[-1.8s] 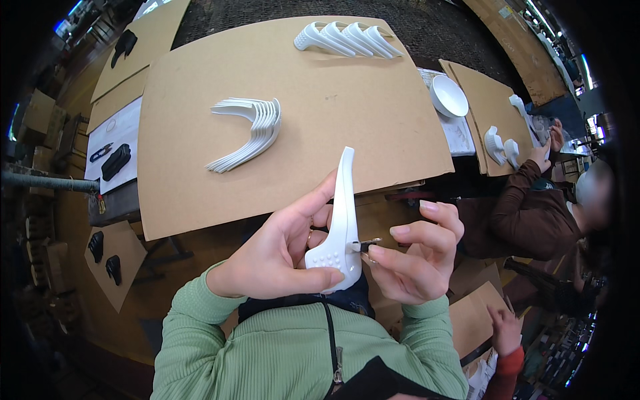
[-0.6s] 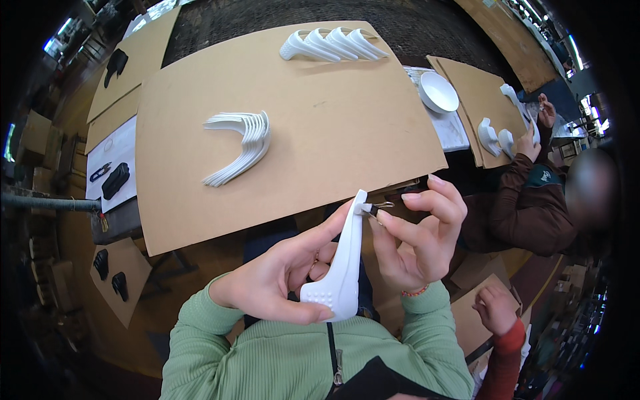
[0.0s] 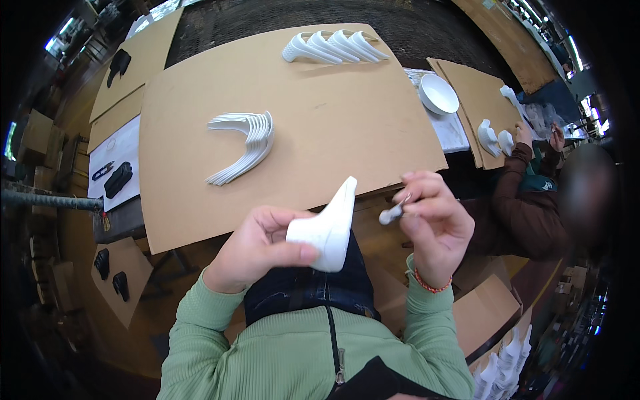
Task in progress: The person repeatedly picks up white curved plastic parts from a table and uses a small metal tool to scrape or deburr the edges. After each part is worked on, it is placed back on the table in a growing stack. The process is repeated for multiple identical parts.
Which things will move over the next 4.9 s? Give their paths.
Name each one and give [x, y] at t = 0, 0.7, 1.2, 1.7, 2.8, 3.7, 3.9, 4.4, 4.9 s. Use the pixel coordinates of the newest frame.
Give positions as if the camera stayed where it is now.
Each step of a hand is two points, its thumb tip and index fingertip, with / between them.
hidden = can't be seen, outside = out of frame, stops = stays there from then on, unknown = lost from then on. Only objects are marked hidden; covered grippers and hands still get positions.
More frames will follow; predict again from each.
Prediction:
black binder clip tool with white pad: [393, 213] [348, 213] [347, 218] [347, 225] [337, 261] [350, 208] [330, 272] [356, 244] [381, 213]
white curved plastic heel part: [328, 232] [325, 218] [323, 218] [319, 214] [303, 199] [317, 209] [305, 199] [235, 82] [219, 72]
left hand: [314, 256]/[332, 223] [323, 239]/[340, 228] [320, 232]/[338, 236] [318, 222]/[338, 230] [302, 203]/[322, 205] [299, 221]/[329, 226] [290, 203]/[324, 201] [221, 93]/[238, 85] [212, 89]/[213, 87]
right hand: [395, 221]/[406, 213] [358, 222]/[362, 212] [360, 221]/[364, 218] [360, 229]/[364, 226] [355, 267]/[352, 261] [357, 214]/[366, 208] [343, 275]/[343, 271] [362, 244]/[367, 241] [385, 217]/[392, 212]

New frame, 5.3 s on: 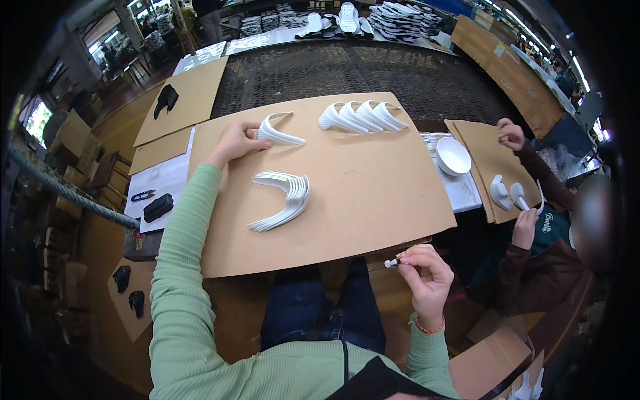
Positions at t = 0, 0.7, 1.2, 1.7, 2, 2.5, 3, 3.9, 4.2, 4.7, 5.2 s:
black binder clip tool with white pad: [394, 262] [404, 258] [432, 219] [462, 163] [458, 163] [454, 163] [476, 157] [368, 298] [368, 299] [367, 297] [367, 291]
white curved plastic heel part: [274, 131] [320, 122] stops
white curved plastic heel part: hidden hidden hidden [268, 198] [254, 201] [210, 185] [283, 218] [346, 280] stops
left hand: [269, 147]/[264, 128] [313, 137]/[303, 114] [294, 185]/[287, 168] [270, 203]/[276, 177] [253, 191]/[259, 171] [201, 192]/[199, 174] [276, 248]/[286, 216] [342, 289]/[358, 250] [344, 290]/[359, 251] [343, 289]/[358, 250] [347, 297]/[358, 246]
right hand: [399, 266]/[403, 261] [410, 262]/[414, 258] [438, 223]/[439, 217] [463, 163]/[465, 162] [457, 164]/[458, 161] [455, 164]/[455, 162] [481, 161]/[479, 158] [370, 306]/[373, 298] [370, 307]/[371, 302] [371, 302]/[369, 304] [370, 298]/[370, 298]

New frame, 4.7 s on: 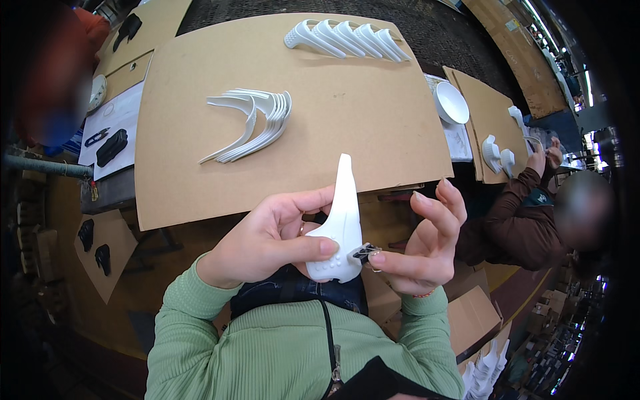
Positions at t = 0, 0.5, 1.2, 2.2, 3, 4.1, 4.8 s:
black binder clip tool with white pad: [363, 254] [363, 245] [367, 226] [383, 186] [371, 205] [362, 210] [357, 228]
white curved plastic heel part: [339, 231] [340, 230] [342, 246] [343, 265] [341, 203] [340, 207] [333, 194]
left hand: [335, 244]/[351, 192] [341, 255]/[353, 186] [335, 281]/[347, 185] [328, 300]/[356, 204] [334, 219]/[354, 200] [336, 216]/[350, 232] [327, 200]/[345, 218]
right hand: [366, 259]/[368, 264] [364, 254]/[369, 257] [369, 237]/[376, 236] [387, 199]/[395, 195] [376, 216]/[387, 202] [371, 216]/[378, 210] [371, 231]/[373, 228]

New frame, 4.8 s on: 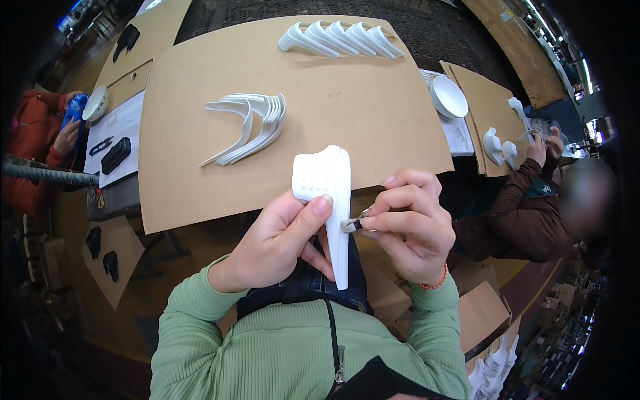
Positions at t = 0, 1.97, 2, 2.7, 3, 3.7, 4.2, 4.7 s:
black binder clip tool with white pad: [354, 224] [325, 282] [321, 287] [366, 218] [362, 209] [377, 192] [460, 102] [450, 104]
white curved plastic heel part: [328, 190] [309, 175] [306, 171] [230, 50] [224, 65] [278, 45] stops
white curved plastic heel part: [247, 125] [247, 125] [247, 125] [247, 125] [247, 125] [247, 125] [238, 128] [175, 128]
left hand: [322, 196]/[342, 214] [286, 181]/[321, 191] [282, 176]/[318, 186] [220, 56]/[228, 54] [214, 88]/[209, 65] [271, 61]/[258, 40] [248, 113]/[244, 87] [172, 154]/[170, 126]
right hand: [368, 227]/[370, 223] [341, 284]/[339, 279] [341, 293]/[336, 287] [372, 222]/[379, 215] [370, 213]/[375, 206] [387, 197]/[390, 191] [462, 102]/[464, 101] [449, 107]/[450, 104]

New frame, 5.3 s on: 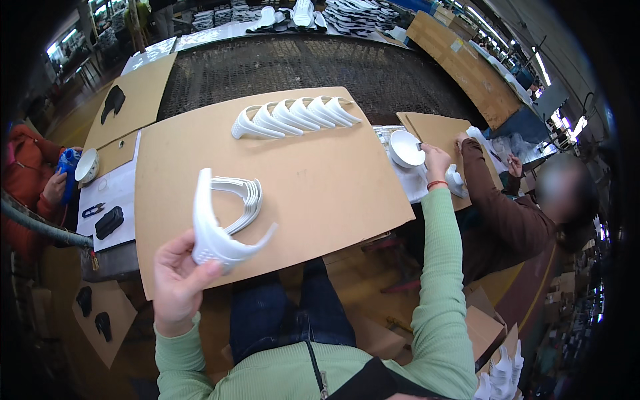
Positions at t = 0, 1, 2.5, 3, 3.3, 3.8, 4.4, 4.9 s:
black binder clip tool with white pad: [420, 147] [339, 308] [337, 295] [337, 283] [340, 272] [345, 254] [362, 267] [328, 261]
white curved plastic heel part: [216, 240] [315, 292] [317, 297] [319, 310] [320, 316] [322, 320] [307, 271] [308, 271]
left hand: [216, 270]/[212, 228] [316, 318]/[323, 257] [319, 328]/[312, 245] [317, 334]/[321, 251] [315, 343]/[324, 255] [310, 346]/[324, 262] [297, 280]/[312, 272] [306, 285]/[320, 277]
right hand: [422, 145]/[423, 142] [343, 315]/[345, 310] [343, 300]/[342, 300] [342, 290]/[344, 290] [344, 280]/[345, 280] [349, 264]/[352, 264] [365, 275]/[373, 262] [335, 271]/[339, 260]

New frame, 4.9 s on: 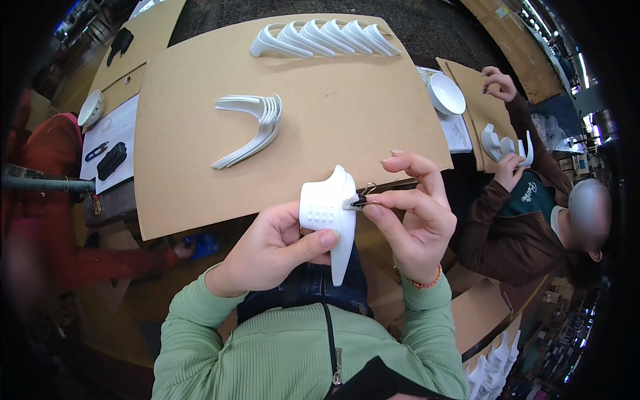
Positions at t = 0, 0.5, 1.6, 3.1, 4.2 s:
black binder clip tool with white pad: [359, 200] [355, 211] [354, 230] [340, 270] [315, 296]
white curved plastic heel part: [332, 210] [333, 210] [330, 208] [315, 189] [305, 177]
left hand: [329, 228]/[346, 219] [327, 223]/[346, 234] [325, 213]/[344, 234] [312, 193]/[326, 210] [280, 179]/[314, 200]
right hand: [365, 214]/[373, 200] [364, 223]/[368, 208] [366, 242]/[369, 230] [359, 283]/[358, 275] [336, 296]/[330, 298]

